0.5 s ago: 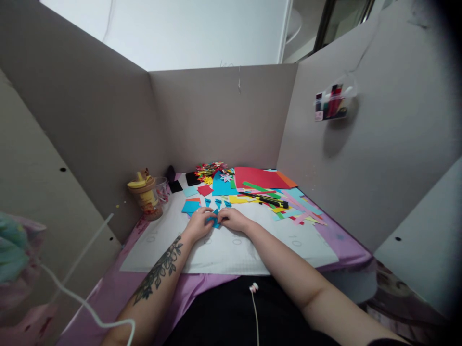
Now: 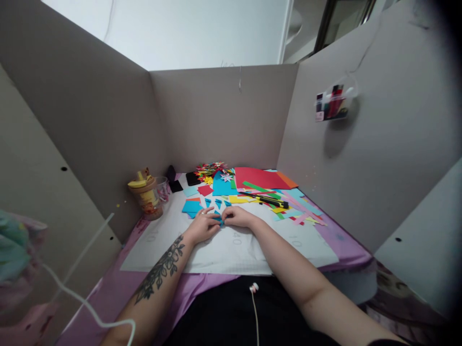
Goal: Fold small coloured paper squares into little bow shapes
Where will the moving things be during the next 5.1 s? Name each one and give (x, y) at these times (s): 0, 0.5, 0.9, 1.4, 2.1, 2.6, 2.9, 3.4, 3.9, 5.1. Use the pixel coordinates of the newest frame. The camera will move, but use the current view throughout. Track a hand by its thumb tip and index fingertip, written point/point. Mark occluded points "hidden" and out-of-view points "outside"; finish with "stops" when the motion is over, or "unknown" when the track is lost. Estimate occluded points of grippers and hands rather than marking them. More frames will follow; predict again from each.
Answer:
left hand: (218, 227)/(223, 227) (220, 227)/(221, 230) (217, 224)/(220, 227) (219, 226)/(221, 230) (218, 225)/(218, 226) (219, 225)/(220, 225) (219, 225)/(221, 225) (217, 225)/(220, 226) (212, 221)/(218, 222) (209, 224)/(219, 226)
right hand: (225, 222)/(223, 223) (222, 217)/(221, 219) (222, 222)/(220, 222) (223, 221)/(221, 222) (218, 214)/(219, 217) (216, 214)/(219, 217) (218, 213)/(219, 215) stops

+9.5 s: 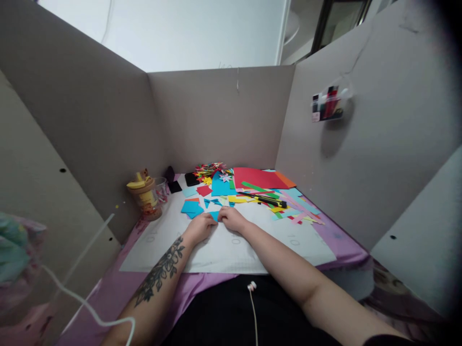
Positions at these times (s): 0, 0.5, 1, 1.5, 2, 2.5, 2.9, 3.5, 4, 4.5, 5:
blue folded paper square: (214, 216) (214, 216) (215, 217) (216, 217) (215, 216) (214, 217) (214, 217) (212, 219) (218, 215) (219, 211) (214, 205)
left hand: (209, 224)/(219, 225) (211, 221)/(215, 222) (211, 218)/(212, 221) (210, 218)/(210, 221) (211, 218)/(209, 223) (209, 218)/(209, 217) (206, 218)/(213, 218) (204, 217)/(211, 215) (216, 217)/(217, 207) (214, 214)/(213, 213) (213, 215)/(212, 210)
right hand: (224, 218)/(218, 221) (223, 220)/(216, 224) (225, 224)/(217, 227) (223, 223)/(216, 224) (222, 223)/(214, 225) (220, 225)/(214, 226) (223, 224)/(216, 227) (222, 223)/(215, 227) (223, 216)/(216, 215) (218, 215)/(217, 214) (219, 211)/(220, 201)

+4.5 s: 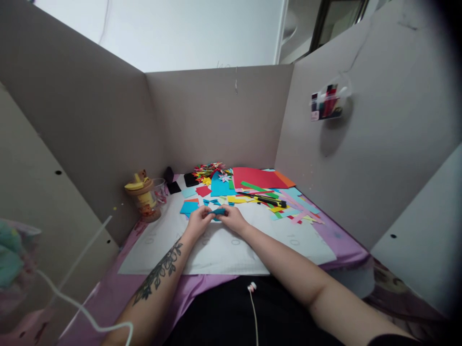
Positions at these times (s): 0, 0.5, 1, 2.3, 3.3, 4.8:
blue folded paper square: (219, 211) (214, 206) (214, 204) (214, 205) (211, 205) (209, 212)
left hand: (214, 214)/(213, 214) (213, 215)/(212, 211) (214, 212)/(210, 209) (215, 212)/(210, 207) (213, 210)/(213, 208) (213, 215)/(207, 204)
right hand: (218, 215)/(217, 215) (219, 211)/(220, 201) (218, 210)/(221, 198) (216, 212)/(217, 213) (215, 215)/(214, 215) (212, 220)/(209, 219)

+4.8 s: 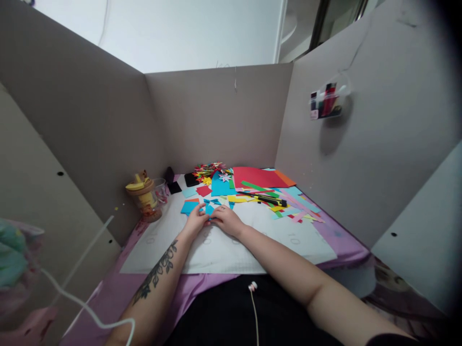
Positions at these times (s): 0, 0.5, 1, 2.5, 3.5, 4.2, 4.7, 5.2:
blue folded paper square: (209, 211) (215, 222) (214, 220) (217, 222) stops
left hand: (213, 215)/(207, 204) (212, 222)/(219, 221) (219, 232)/(221, 230) (220, 235)/(222, 237) (219, 233)/(222, 234) stops
right hand: (212, 219)/(210, 219) (218, 222)/(215, 224) (221, 226)/(218, 227) (222, 219)/(222, 221) (221, 220)/(222, 221) (221, 218)/(220, 220) (219, 218)/(220, 220) (227, 212)/(226, 207)

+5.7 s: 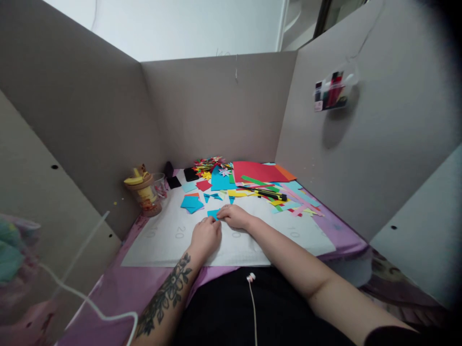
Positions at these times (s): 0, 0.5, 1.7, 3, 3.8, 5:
left hand: (219, 226)/(220, 227) (206, 224)/(208, 212) (212, 221)/(215, 220) (213, 217)/(212, 220) (215, 217)/(213, 221) (213, 216)/(212, 214)
right hand: (223, 218)/(215, 220) (222, 217)/(216, 219) (222, 221)/(215, 224) (222, 225)/(216, 227) (224, 223)/(215, 225) (220, 227)/(217, 230)

